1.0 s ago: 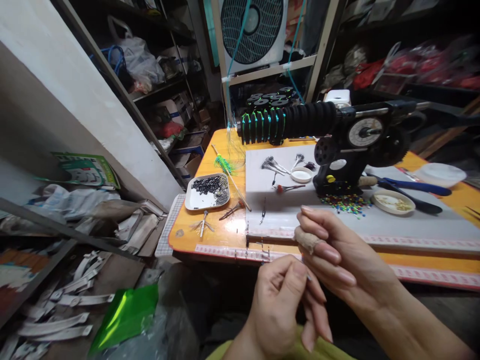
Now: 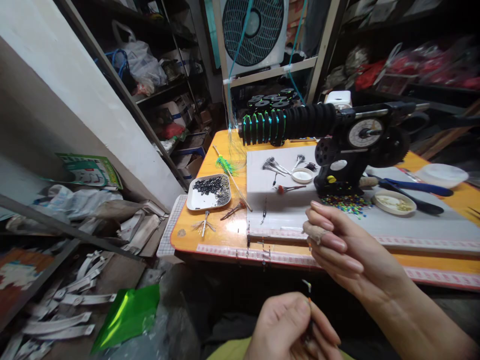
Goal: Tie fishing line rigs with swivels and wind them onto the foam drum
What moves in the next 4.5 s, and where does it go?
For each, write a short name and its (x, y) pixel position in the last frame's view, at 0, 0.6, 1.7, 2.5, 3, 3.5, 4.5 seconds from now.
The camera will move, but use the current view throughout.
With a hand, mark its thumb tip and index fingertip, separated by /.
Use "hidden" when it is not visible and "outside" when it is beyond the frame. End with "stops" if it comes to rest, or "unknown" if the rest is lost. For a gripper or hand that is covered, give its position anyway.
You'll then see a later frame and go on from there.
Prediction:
fishing line rig with black sinker and swivel: (309, 296) (292, 303) (298, 315) (298, 315) (299, 315) (302, 278) hidden
left hand: (295, 293)/(334, 337) (284, 312)/(303, 315) (287, 325)/(302, 324) (292, 327)/(306, 317) (292, 324)/(306, 311) (298, 237)/(306, 253) (296, 262)/(309, 283)
right hand: (311, 204)/(331, 230) (293, 291)/(286, 292) (293, 287)/(293, 296) (301, 285)/(291, 289) (298, 283)/(292, 288) (308, 285)/(304, 286) (300, 200)/(318, 229)

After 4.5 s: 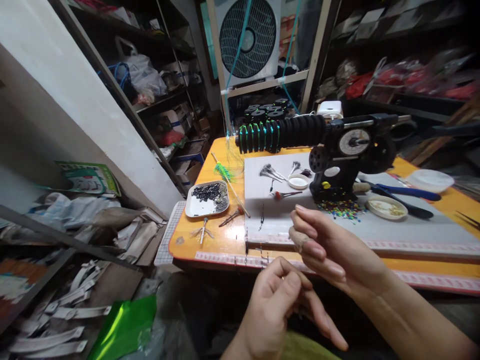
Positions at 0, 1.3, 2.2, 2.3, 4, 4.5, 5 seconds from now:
fishing line rig with black sinker and swivel: hidden (290, 316) (294, 222) (294, 209) (310, 282) hidden hidden
right hand: (294, 207)/(313, 235) (288, 270)/(289, 283) (279, 175)/(282, 191) (292, 183)/(292, 202) unknown

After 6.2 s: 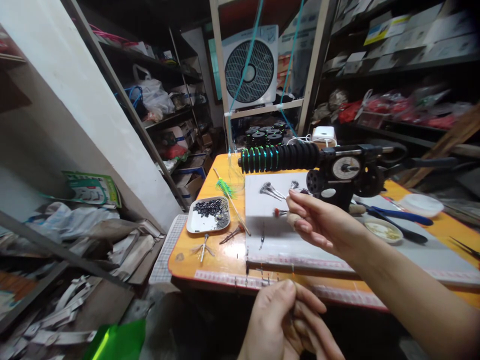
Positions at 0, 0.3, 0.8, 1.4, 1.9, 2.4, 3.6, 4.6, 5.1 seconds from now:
fishing line rig with black sinker and swivel: (293, 312) (294, 312) (296, 294) (298, 274) (297, 269) (296, 264) (286, 294) (288, 289) (287, 280)
left hand: (287, 278)/(323, 312) (286, 282)/(324, 318) (303, 215)/(296, 194) (296, 229)/(294, 248) (298, 260)/(308, 279) (279, 263)/(299, 278) (272, 267)/(294, 283) (282, 283)/(305, 289) (277, 278)/(297, 288)
right hand: (285, 189)/(302, 214) (287, 191)/(303, 214) (292, 188)/(287, 212) (284, 191)/(288, 214) (288, 193)/(295, 212) (292, 253)/(293, 265) (305, 264)/(297, 271) (287, 275)/(291, 287) (293, 262)/(289, 269)

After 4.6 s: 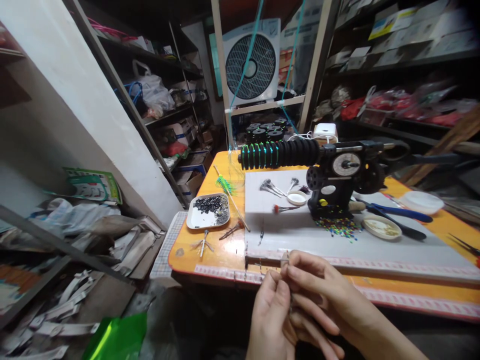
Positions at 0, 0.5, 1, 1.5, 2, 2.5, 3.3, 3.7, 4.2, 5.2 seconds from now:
fishing line rig with black sinker and swivel: (286, 283) (285, 275) (275, 254) (275, 254) (269, 242) (265, 230) (265, 192) (268, 183) (268, 183) hidden
right hand: (285, 269)/(289, 282) (291, 257)/(287, 264) (292, 140)/(292, 139) (294, 141)/(294, 137) (270, 153)/(273, 150) (267, 133)/(267, 127) (273, 155)/(273, 151) (268, 143)/(269, 140) (284, 134)/(270, 135) (360, 242)/(362, 246)

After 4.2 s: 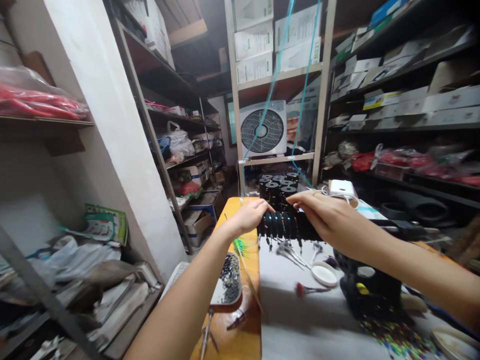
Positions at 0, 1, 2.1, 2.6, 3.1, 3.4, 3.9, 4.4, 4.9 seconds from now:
left hand: (276, 203)/(274, 212) (279, 202)/(288, 205) (277, 246)/(290, 213) (288, 231)/(281, 212) (288, 232)/(283, 216) (288, 244)/(285, 214) (280, 239)/(283, 215) (280, 238)/(282, 216) (278, 235)/(287, 212)
right hand: (303, 205)/(288, 202) outside unknown

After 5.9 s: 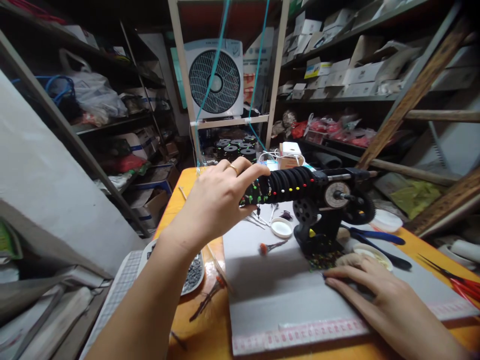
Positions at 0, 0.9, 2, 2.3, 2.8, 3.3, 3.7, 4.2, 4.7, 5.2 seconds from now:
black ribbed foam drum: (275, 186) (275, 187) (271, 187) (271, 188) (271, 186) (272, 186) (260, 187) (260, 187) (261, 187) (250, 188)
left hand: (251, 202)/(263, 176) (259, 202)/(264, 171) (259, 203)/(265, 172) (259, 202)/(264, 172) (258, 201)/(265, 174) (254, 203)/(265, 170) (238, 214)/(244, 159) (233, 211)/(230, 180) (230, 192)/(227, 179) (231, 200)/(227, 182)
right hand: (328, 279)/(327, 279) (284, 174)/(287, 178) (282, 186)/(289, 189) (282, 192)/(280, 199) (292, 217)/(271, 208) (313, 264)/(309, 274) (323, 271)/(310, 272) (326, 271)/(314, 273) (289, 220)/(281, 219) (231, 175)/(230, 179)

